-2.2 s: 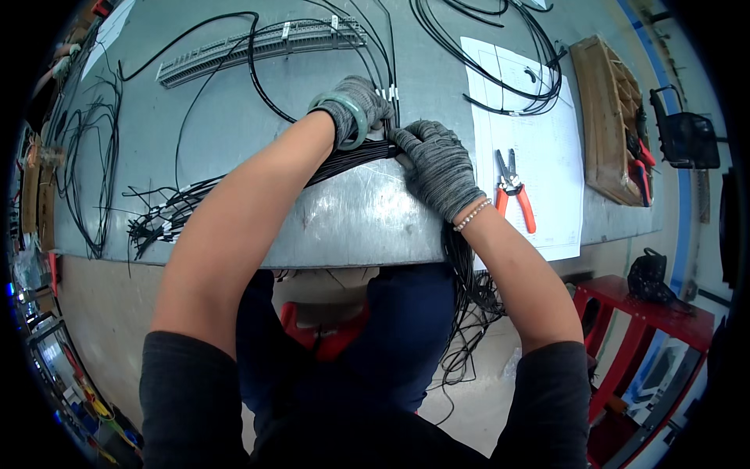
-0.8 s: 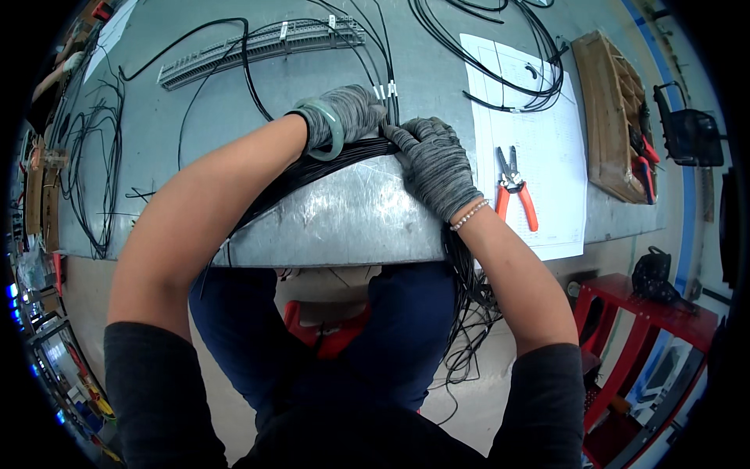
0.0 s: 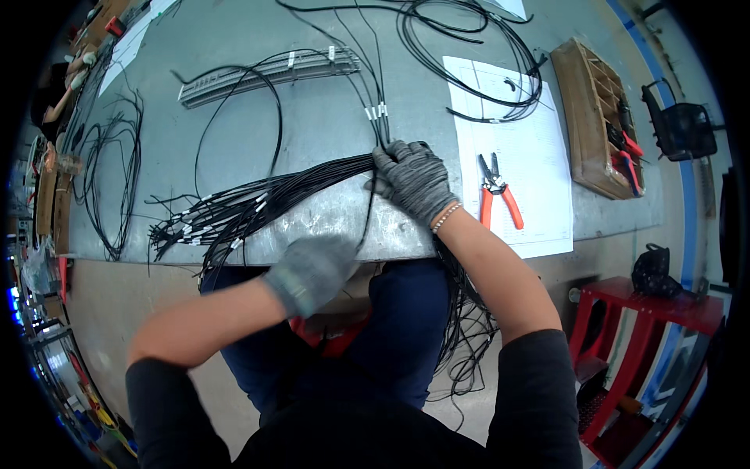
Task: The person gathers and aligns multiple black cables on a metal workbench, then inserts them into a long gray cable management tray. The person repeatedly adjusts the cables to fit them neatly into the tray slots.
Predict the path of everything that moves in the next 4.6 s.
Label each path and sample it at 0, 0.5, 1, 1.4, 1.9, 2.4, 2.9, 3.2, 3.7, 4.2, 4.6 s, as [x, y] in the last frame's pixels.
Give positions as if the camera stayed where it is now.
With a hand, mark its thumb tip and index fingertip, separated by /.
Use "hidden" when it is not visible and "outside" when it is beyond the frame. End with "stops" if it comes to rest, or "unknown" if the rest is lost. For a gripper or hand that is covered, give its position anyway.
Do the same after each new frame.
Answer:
black spiral wrap strip: [361, 240] [308, 266] [323, 266] [336, 290] [344, 295] [333, 291] [260, 250] [250, 247] [247, 246] [186, 163] [238, 225]
left hand: [350, 265]/[349, 249] [227, 375]/[221, 370] [351, 179]/[355, 154] [354, 168]/[359, 150] [376, 173]/[375, 165] [383, 169]/[372, 156] [361, 156]/[369, 143] [361, 139]/[375, 137] [367, 148]/[344, 146] unknown
right hand: [372, 182]/[378, 152] [370, 179]/[380, 158] [368, 168]/[376, 159] [380, 180]/[378, 168] [383, 189]/[373, 174] [407, 156]/[408, 140] [401, 155]/[406, 140] [395, 161]/[402, 143] [373, 163]/[398, 139] [377, 161]/[401, 142] [383, 164]/[406, 144]

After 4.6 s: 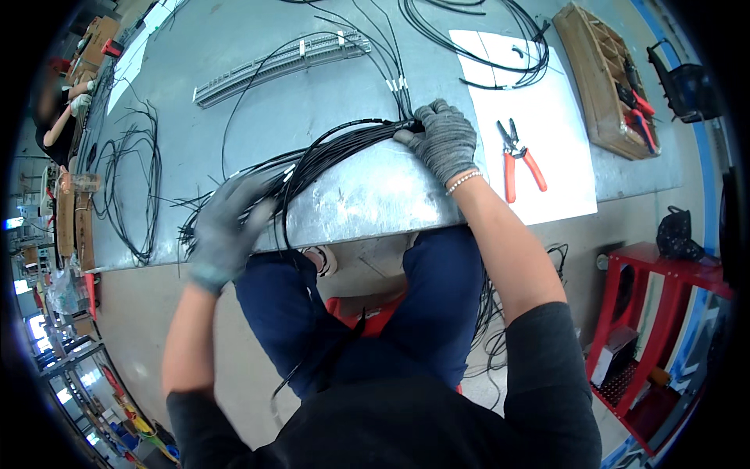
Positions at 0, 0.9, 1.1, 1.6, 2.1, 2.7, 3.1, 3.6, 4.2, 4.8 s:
black cable bundle: [366, 136] [361, 142] [362, 141] [363, 140] [362, 136] [364, 136] [375, 124] [361, 131] [356, 125] [358, 125]
long gray slotted tray: [281, 63] [281, 63] [281, 63] [281, 63] [273, 68] [232, 26] [277, 155] [330, 199] [335, 175] [330, 169]
black spiral wrap strip: [285, 211] [285, 211] [285, 211] [285, 211] [285, 211] [285, 211] [279, 186] [274, 155] [277, 138] [278, 141]
left hand: [265, 212]/[257, 190] [388, 141]/[384, 127] [390, 142]/[385, 128] [388, 141]/[385, 126] [386, 138]/[383, 122] [391, 137]/[390, 122] [351, 157]/[348, 115] [272, 168]/[283, 135] [269, 154]/[283, 125] [266, 156]/[286, 126]
right hand: [399, 137]/[419, 115] [336, 54]/[341, 46] outside [372, 31]/[367, 21] [357, 54]/[359, 44] [237, 41]/[268, 16] [379, 176]/[390, 131] [380, 193]/[378, 156] [404, 174]/[406, 136] [409, 166]/[412, 123]

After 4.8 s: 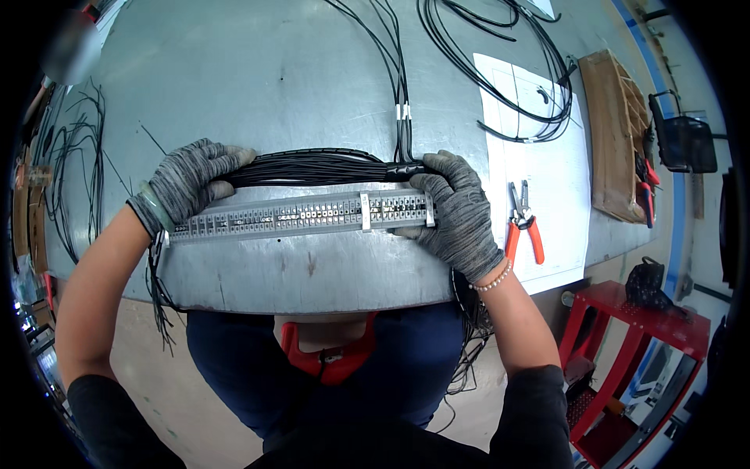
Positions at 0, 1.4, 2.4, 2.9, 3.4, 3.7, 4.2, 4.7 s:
black cable bundle: [346, 168] [342, 176] [314, 169] [302, 172] [306, 172] [303, 172] [320, 172] [310, 175]
black spiral wrap strip: [240, 162] [371, 161] [297, 6] [264, 13] stops
left hand: [223, 190]/[251, 154] [361, 173]/[349, 152] unknown
right hand: [402, 229]/[416, 177] [396, 226]/[413, 177] [406, 225]/[426, 175] [401, 230]/[421, 173] [390, 181]/[398, 160] [398, 164]/[404, 154] [449, 144]/[442, 134] [393, 154]/[395, 151]

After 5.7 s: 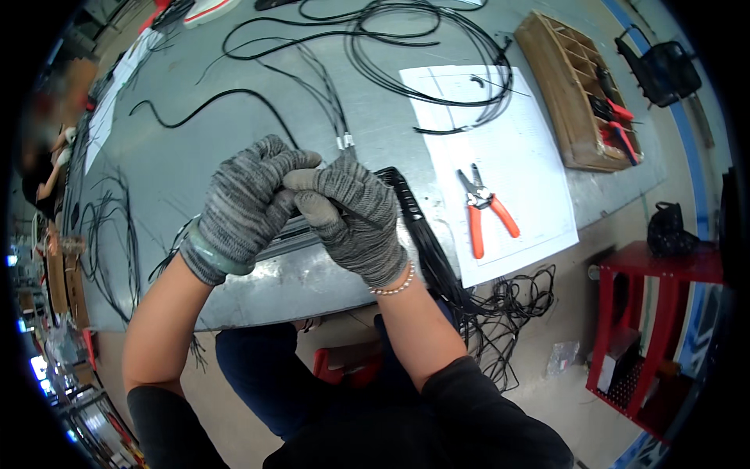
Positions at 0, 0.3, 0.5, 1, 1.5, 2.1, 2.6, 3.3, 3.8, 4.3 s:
black cable bundle: [299, 216] [309, 201] [304, 200] [311, 200] [313, 201] [294, 206] [302, 204] stops
left hand: [303, 177]/[310, 164] [293, 176]/[292, 168] [294, 170]/[295, 170] [309, 168]/[311, 173] [340, 160]/[335, 161] [356, 166]/[343, 167] [350, 169]/[344, 162] [350, 161]/[343, 157] [342, 161]/[335, 161] [355, 139]/[343, 143]
right hand: [293, 202]/[293, 168] [341, 165]/[328, 157] [338, 159]/[336, 132] [352, 205]/[350, 184] [350, 211]/[349, 186] [351, 211]/[352, 190] [359, 149]/[367, 141] [336, 146]/[353, 136] [351, 224]/[354, 187] [350, 222]/[353, 185]

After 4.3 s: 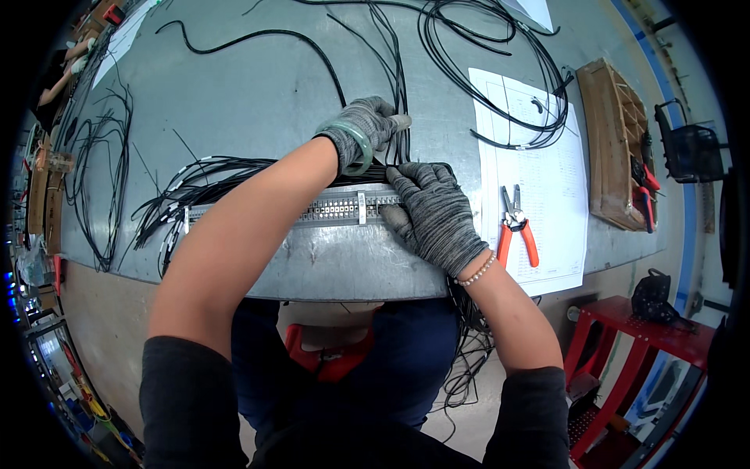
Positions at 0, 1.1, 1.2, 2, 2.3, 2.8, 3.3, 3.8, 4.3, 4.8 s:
black cable bundle: [340, 174] [335, 177] [341, 175] [223, 189] [223, 189] [233, 187] [226, 187] [232, 187] [217, 191] [221, 187]
left hand: [411, 123]/[393, 122] [341, 128]/[342, 124] [337, 142]/[339, 135] [165, 173]/[166, 165] [153, 174]/[157, 167] [175, 166]/[181, 165] [172, 164]/[179, 160] [170, 165]/[176, 161] [140, 174]/[140, 163] [151, 161]/[165, 160]
right hand: [387, 210]/[399, 170] [392, 208]/[397, 170] [396, 207]/[400, 170] [230, 156]/[233, 144] [219, 137]/[231, 138] [227, 135]/[228, 128] [233, 170]/[241, 161] [229, 139]/[240, 141] [229, 155]/[228, 154] [200, 133]/[211, 125]

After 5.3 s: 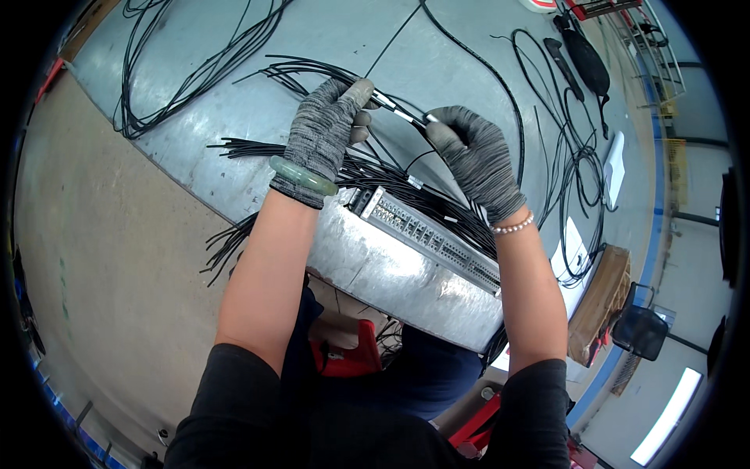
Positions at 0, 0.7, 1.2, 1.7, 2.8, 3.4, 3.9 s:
left hand: [372, 80]/[371, 94] [378, 89]/[373, 96] [379, 82]/[379, 90] [377, 82]/[378, 87] [377, 84]/[379, 86] [387, 85]/[393, 85] [387, 84]/[395, 74]
right hand: [429, 128]/[430, 122] [453, 123]/[442, 113] [455, 114]/[435, 122] [458, 124]/[444, 120] [442, 124]/[451, 96] [409, 101]/[407, 105] [411, 96]/[402, 100]

